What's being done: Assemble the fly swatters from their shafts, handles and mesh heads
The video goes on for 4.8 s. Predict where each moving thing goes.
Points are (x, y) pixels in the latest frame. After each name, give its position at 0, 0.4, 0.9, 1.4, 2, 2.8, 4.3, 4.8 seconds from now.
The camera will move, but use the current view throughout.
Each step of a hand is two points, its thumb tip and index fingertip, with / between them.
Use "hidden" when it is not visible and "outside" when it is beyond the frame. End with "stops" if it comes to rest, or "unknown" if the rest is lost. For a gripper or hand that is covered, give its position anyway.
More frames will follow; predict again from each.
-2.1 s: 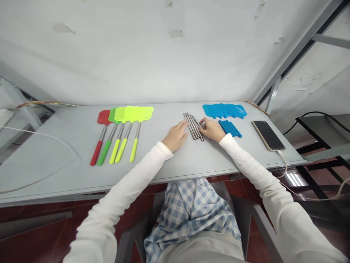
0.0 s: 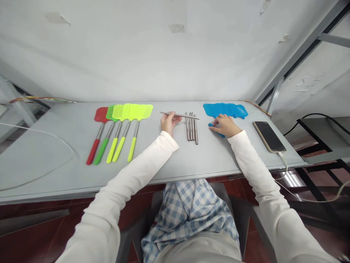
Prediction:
metal shaft: (180, 115) (181, 116) (187, 117) (181, 116) (180, 98) (188, 119) (186, 113) (186, 115)
blue handle grip: (214, 126) (208, 121) (205, 122) (202, 122) (174, 114) (161, 118) (154, 124) (173, 123)
blue mesh swatter head: (211, 110) (211, 110) (211, 110) (211, 110) (206, 117) (205, 123) (213, 99) (214, 101)
left hand: (175, 112)/(173, 113) (176, 111)/(174, 114) (190, 117)/(188, 116) (193, 118)/(194, 118) (180, 109)/(183, 111) (181, 121)/(182, 118) (180, 118)/(179, 115) (180, 120)/(182, 117)
right hand: (209, 128)/(213, 125) (204, 122)/(205, 121) (200, 122)/(201, 120) (201, 120)/(199, 118) (202, 123)/(208, 114) (204, 130)/(206, 117) (214, 108)/(217, 108) (212, 111)/(218, 113)

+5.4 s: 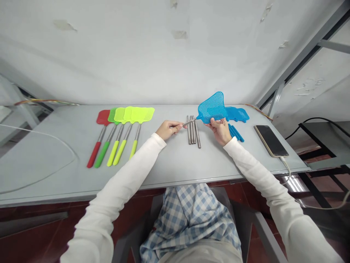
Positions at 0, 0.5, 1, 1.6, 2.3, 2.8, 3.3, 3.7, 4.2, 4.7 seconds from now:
metal shaft: (187, 123) (164, 120) (150, 129) (149, 132) stops
metal shaft: (197, 134) (197, 134) (198, 133) (200, 133) (193, 123) (185, 124) (184, 123) (183, 123) (182, 122) (186, 124)
blue handle grip: (172, 127) (160, 134) (144, 152) stops
blue handle grip: (231, 131) (231, 131) (231, 131) (231, 131) (231, 131) (224, 130) (218, 128) (215, 137) (211, 124) (206, 123)
blue mesh swatter head: (212, 108) (172, 99) (155, 116) stops
left hand: (184, 125)/(187, 129) (163, 137)/(161, 122) (160, 143)/(153, 131) (190, 133)/(199, 129) (194, 125)/(195, 126) (183, 117)/(187, 121) (180, 118)/(185, 120) (178, 118)/(183, 120) (178, 118)/(183, 119) (193, 122)/(197, 120)
right hand: (210, 118)/(216, 120) (197, 132)/(200, 125) (196, 137)/(196, 127) (199, 136)/(200, 123) (200, 131)/(200, 120) (220, 123)/(218, 123) (213, 128)/(214, 126) (209, 139)/(211, 131) (204, 126)/(205, 124) (200, 125)/(201, 122)

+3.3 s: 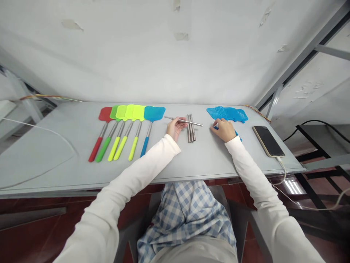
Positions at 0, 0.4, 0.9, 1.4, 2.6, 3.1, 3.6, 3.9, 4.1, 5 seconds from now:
metal shaft: (183, 121) (182, 121) (182, 120) (185, 122) (195, 117) (194, 116) (193, 115) (191, 118) (191, 117) (162, 128)
blue handle grip: (217, 128) (213, 136) (209, 124) (205, 122) (178, 123) (179, 123) (177, 124) (176, 124) (175, 123) (161, 139)
blue handle grip: (231, 132) (231, 132) (231, 132) (231, 132) (231, 132) (231, 132) (231, 132) (231, 132) (231, 132) (218, 129)
blue mesh swatter head: (215, 113) (215, 113) (215, 113) (215, 113) (213, 111) (214, 103) (215, 103) (213, 106) (213, 105) (164, 112)
left hand: (180, 117)/(185, 119) (178, 117)/(183, 119) (178, 116)/(183, 118) (193, 121)/(197, 119) (187, 121)/(186, 119) (187, 121)/(187, 120) (186, 121)/(187, 119) (186, 121)/(187, 120) (186, 120)/(186, 120) (163, 145)/(163, 135)
right hand: (212, 127)/(213, 126) (208, 138)/(210, 131) (203, 125)/(204, 124) (199, 124)/(200, 121) (212, 112)/(213, 114) (215, 109)/(217, 111) (213, 111)/(218, 112) (211, 114)/(215, 115) (211, 114)/(215, 115) (221, 122)/(221, 121)

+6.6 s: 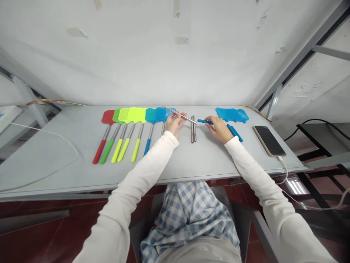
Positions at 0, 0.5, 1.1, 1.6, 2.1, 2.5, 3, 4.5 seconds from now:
metal shaft: (181, 115) (179, 114) (184, 117) (178, 112) (198, 107) (202, 114) (200, 114) (200, 115)
blue handle grip: (206, 121) (206, 120) (205, 121) (198, 122) (186, 122) (189, 124) (188, 123) (185, 128)
blue mesh swatter head: (224, 114) (224, 114) (224, 114) (224, 114) (218, 114) (213, 118) (217, 110) (221, 99)
left hand: (180, 114)/(179, 112) (178, 113)/(177, 112) (192, 118)/(188, 117) (188, 112)/(188, 115) (193, 119)/(194, 117) (192, 123)/(192, 120) stops
right hand: (206, 123)/(204, 122) (207, 122)/(205, 121) (204, 122)/(203, 120) (216, 111)/(213, 111) (213, 118)/(221, 114) (208, 124)/(214, 118) (224, 106)/(221, 109) (219, 106)/(222, 102)

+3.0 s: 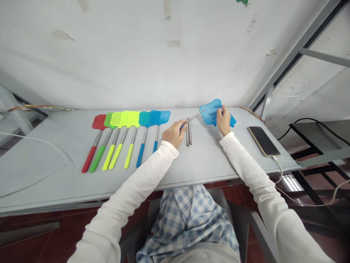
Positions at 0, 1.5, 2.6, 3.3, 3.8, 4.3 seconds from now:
metal shaft: (195, 116) (195, 118) (175, 128) (165, 131) stops
metal shaft: (190, 133) (190, 133) (190, 133) (198, 130) (185, 124) (180, 123)
blue handle grip: (183, 126) (181, 131) (173, 140) hidden hidden hidden
blue mesh swatter head: (211, 113) (215, 102) (176, 112) (166, 117) stops
left hand: (186, 125)/(186, 122) (186, 127)/(187, 123) (176, 139)/(174, 129) (174, 145)/(174, 135) (191, 123)/(192, 124) (183, 120)/(184, 122)
right hand: (219, 108)/(216, 111) (214, 108)/(217, 104) (193, 124)/(196, 125) (198, 132)/(197, 125) (193, 127)/(195, 121) (217, 130)/(213, 129)

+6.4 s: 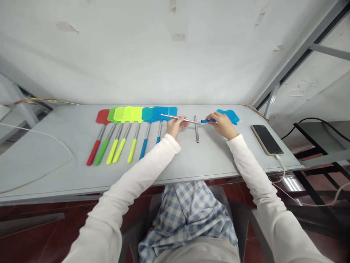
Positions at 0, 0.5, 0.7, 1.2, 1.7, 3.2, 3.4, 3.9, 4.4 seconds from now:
metal shaft: (180, 118) (182, 120) (181, 119) (179, 109) (198, 116) (202, 124) (201, 124) (199, 124) hidden
blue handle grip: (208, 121) (203, 122) (202, 121) (187, 135) (185, 139) (188, 144) (188, 142) (189, 144) hidden
blue mesh swatter head: (225, 115) (225, 115) (225, 115) (225, 115) (222, 111) (218, 102) (216, 102) (209, 102) hidden
left hand: (184, 117)/(185, 118) (191, 118)/(192, 118) (193, 119)/(195, 119) (186, 111)/(186, 122) (194, 125)/(196, 124) (199, 132)/(204, 130) (199, 131)/(205, 129) (197, 128)/(202, 126) unknown
right hand: (209, 122)/(206, 121) (202, 123)/(200, 121) (200, 124)/(198, 122) (219, 119)/(230, 115) (226, 108)/(226, 112) (218, 106)/(218, 106) (216, 106)/(216, 108) (212, 108)/(210, 110) (197, 129)/(198, 122)

